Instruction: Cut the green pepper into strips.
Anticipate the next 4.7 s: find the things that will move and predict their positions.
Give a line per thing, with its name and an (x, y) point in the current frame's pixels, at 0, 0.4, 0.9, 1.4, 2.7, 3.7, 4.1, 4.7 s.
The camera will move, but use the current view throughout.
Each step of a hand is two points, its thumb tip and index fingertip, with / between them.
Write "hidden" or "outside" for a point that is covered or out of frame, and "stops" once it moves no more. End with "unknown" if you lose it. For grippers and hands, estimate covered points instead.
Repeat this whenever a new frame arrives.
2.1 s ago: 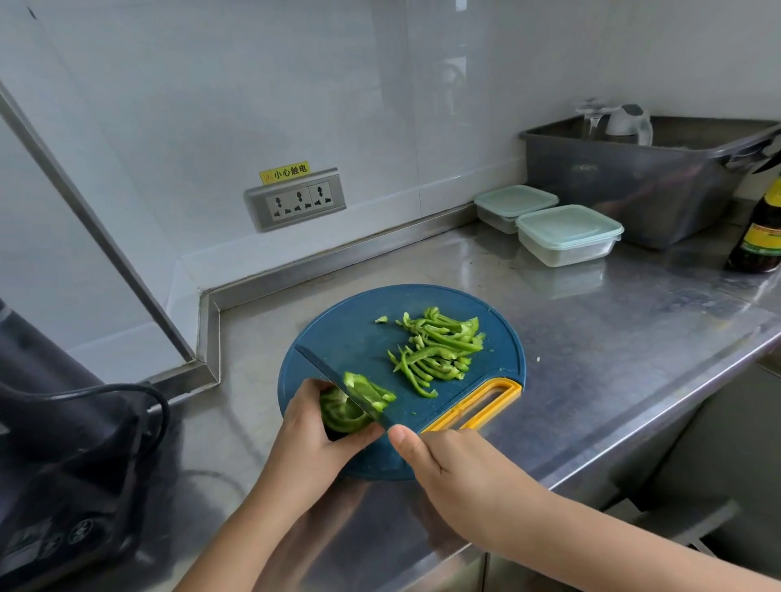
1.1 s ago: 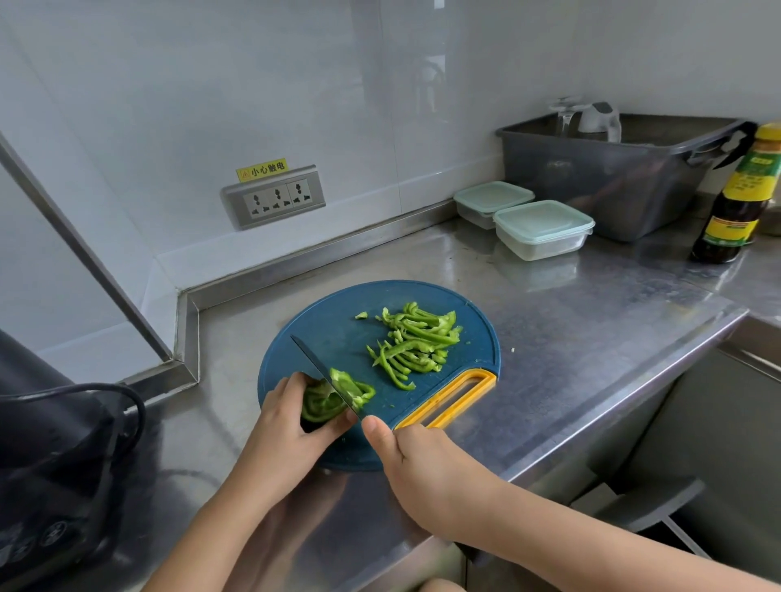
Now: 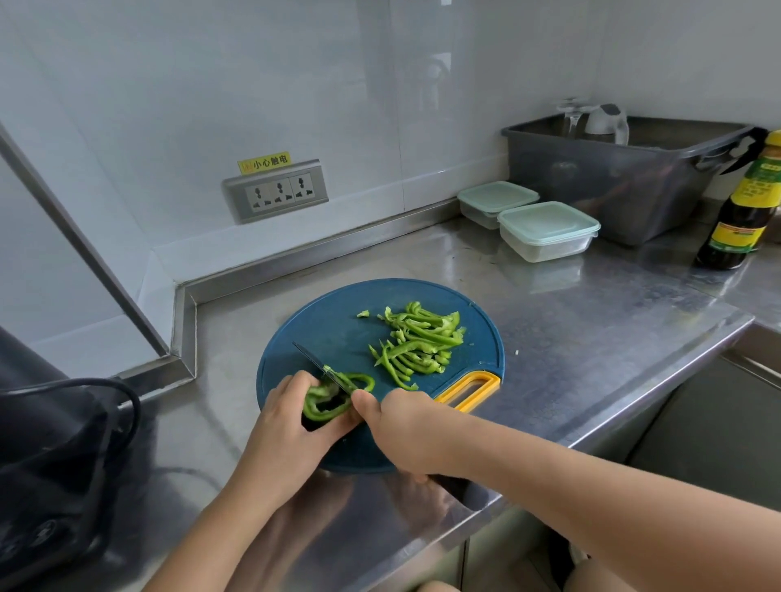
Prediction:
black kitchen knife: (343, 386) (382, 363) (359, 397) (340, 408) (349, 413) (366, 399) (371, 397) (350, 387)
left hand: (370, 414)/(323, 410) (351, 405)/(321, 379) (352, 411)/(320, 388) (346, 423)/(318, 395) (347, 396)/(322, 395) (341, 402)/(314, 402) (341, 402)/(313, 384) (351, 406)/(325, 385)
right hand: (398, 427)/(362, 373) (382, 349)/(408, 403) (369, 403)/(401, 465) (353, 423)/(403, 483) (357, 430)/(403, 492) (373, 391)/(414, 451) (375, 386)/(410, 442) (349, 380)/(377, 434)

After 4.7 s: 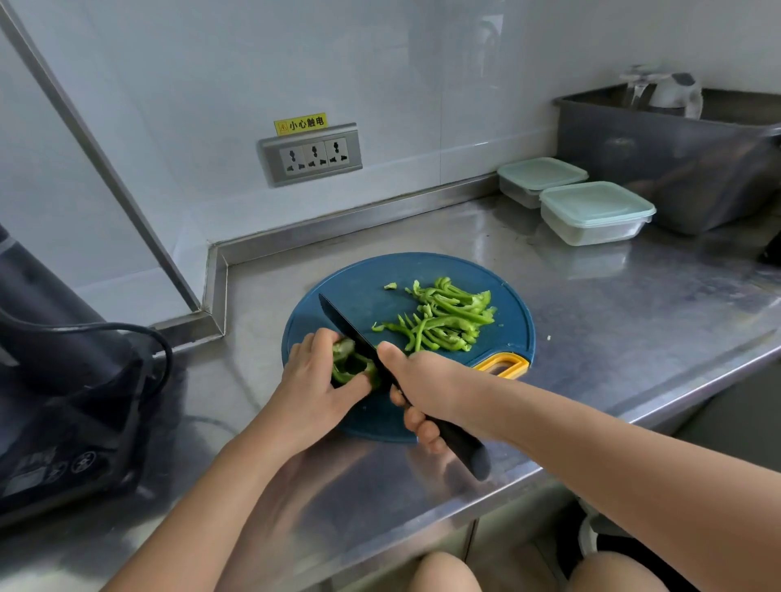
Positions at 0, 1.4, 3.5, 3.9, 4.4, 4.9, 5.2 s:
black kitchen knife: (375, 356) (380, 370) (346, 344) (393, 342) (379, 376) (364, 385) (369, 383)
left hand: (374, 375)/(348, 353) (380, 385)/(349, 333) (368, 387)/(347, 354) (370, 385)/(342, 346) (378, 394)/(341, 357) (374, 404)/(346, 358) (380, 402)/(342, 360)
right hand: (374, 349)/(399, 405) (390, 379)/(425, 435) (376, 351)/(369, 381) (401, 341)/(430, 396) (391, 383)/(434, 442) (377, 406)/(426, 454) (386, 402)/(436, 452)

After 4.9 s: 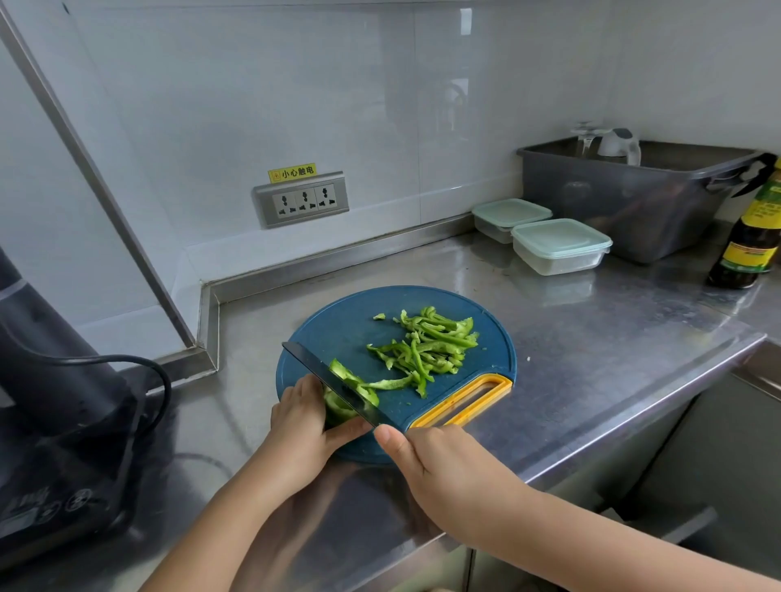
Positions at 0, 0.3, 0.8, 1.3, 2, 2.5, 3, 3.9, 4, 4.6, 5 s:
black kitchen knife: (360, 405) (365, 404) (351, 390) (357, 391) (360, 391) (412, 370) (364, 387) (368, 400) (366, 402) (355, 394) (349, 389)
left hand: (370, 424)/(339, 386) (376, 422)/(335, 389) (376, 424)/(336, 391) (378, 424)/(334, 391) (369, 417)/(327, 408) (345, 373)/(323, 348) (355, 392)/(339, 355) (359, 399)/(341, 364) (359, 400)/(342, 367) (357, 404)/(344, 376) (369, 398)/(333, 399)
right hand: (373, 425)/(421, 470) (381, 421)/(431, 468) (362, 396)/(403, 445) (369, 393)/(413, 455) (409, 407)/(386, 371) (414, 353)/(433, 408) (375, 399)/(419, 452) (381, 419)/(432, 473) (378, 421)/(425, 476) (357, 414)/(398, 461) (363, 401)/(392, 431)

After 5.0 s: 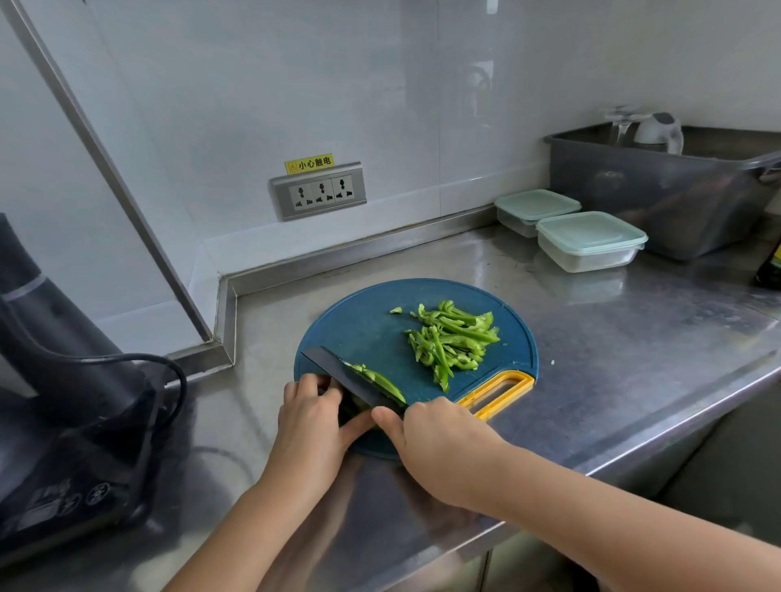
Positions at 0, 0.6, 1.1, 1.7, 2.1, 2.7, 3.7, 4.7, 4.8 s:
black kitchen knife: (365, 391) (367, 378) (393, 393) (386, 376) (406, 385) (428, 351) (395, 397) (376, 373) (377, 371)
green pepper piece: (360, 397) (368, 396) (374, 396) (377, 393) (380, 393) (383, 388) (385, 390) (379, 386) (380, 385)
left hand: (385, 400)/(348, 398) (393, 405)/(353, 378) (387, 399)/(349, 356) (390, 396)/(348, 349) (390, 397)/(348, 348) (393, 397)/(353, 345) (396, 394)/(361, 360) (405, 391)/(366, 366) (405, 392)/(364, 368)
right hand: (379, 404)/(408, 434) (411, 391)/(385, 368) (447, 411)/(416, 363) (404, 383)/(417, 424) (413, 385)/(442, 423) (432, 348)/(469, 401) (403, 419)/(449, 474) (385, 367)/(417, 409) (386, 367)/(419, 411)

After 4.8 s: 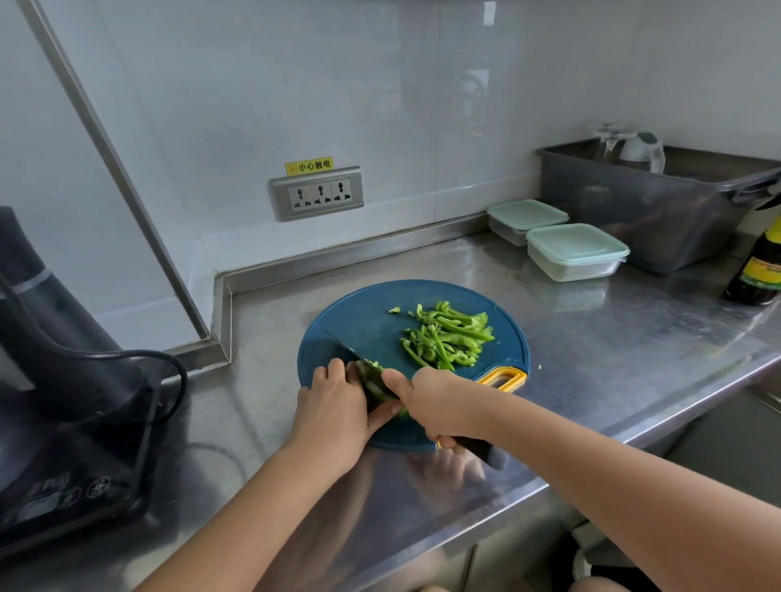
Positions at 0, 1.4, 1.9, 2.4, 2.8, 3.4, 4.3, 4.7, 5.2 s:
black kitchen knife: (375, 372) (405, 372) (410, 377) (409, 382) (409, 383) (379, 372) (414, 388) (415, 391) (421, 375)
green pepper piece: (376, 386) (387, 387) (387, 385) (386, 385) (386, 387) (384, 387) (391, 384) stops
left hand: (400, 393)/(360, 369) (411, 397)/(362, 358) (412, 397)/(356, 355) (414, 399)/(358, 362) (414, 398)/(361, 366) (411, 396)/(363, 369) (422, 392)/(358, 351) (423, 394)/(360, 358) (417, 381)/(360, 354)
right hand: (383, 369)/(414, 411) (409, 368)/(430, 413) (414, 364)/(446, 419) (418, 374)/(453, 431) (417, 378)/(458, 433) (398, 362)/(422, 406) (432, 398)/(454, 437) (460, 410)/(464, 389) (427, 362)/(461, 412)

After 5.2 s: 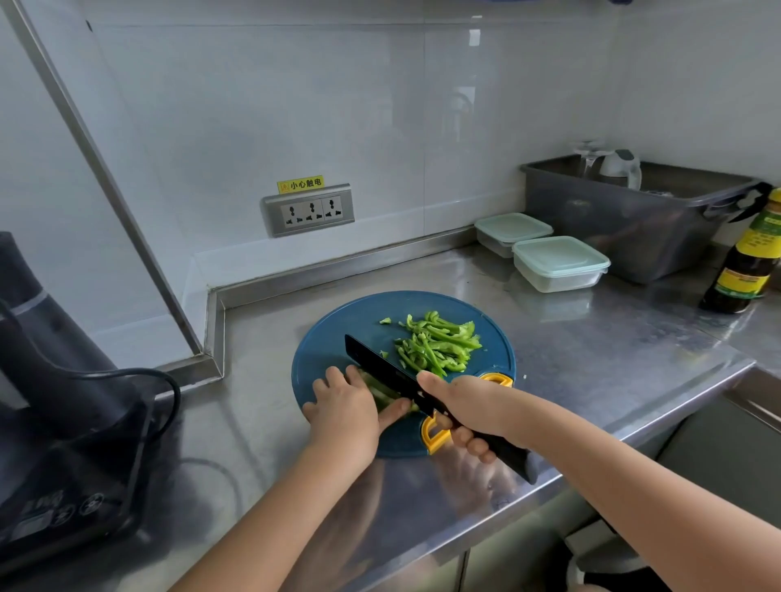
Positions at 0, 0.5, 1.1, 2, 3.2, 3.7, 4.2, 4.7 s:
black kitchen knife: (409, 387) (389, 389) (413, 386) (403, 379) (403, 374) (408, 381) stops
left hand: (406, 392)/(351, 366) (406, 395)/(346, 368) (408, 398)/(352, 362) (408, 391)/(354, 405) (401, 376)/(344, 384) (404, 406)/(351, 403) (405, 408)/(354, 408) (409, 410)/(356, 409)
right hand: (415, 374)/(448, 423) (408, 390)/(437, 432) (420, 392)/(438, 409) (461, 415)/(411, 351) (414, 368)/(382, 337) (429, 387)/(400, 343) (432, 392)/(403, 350) (424, 392)/(393, 349)

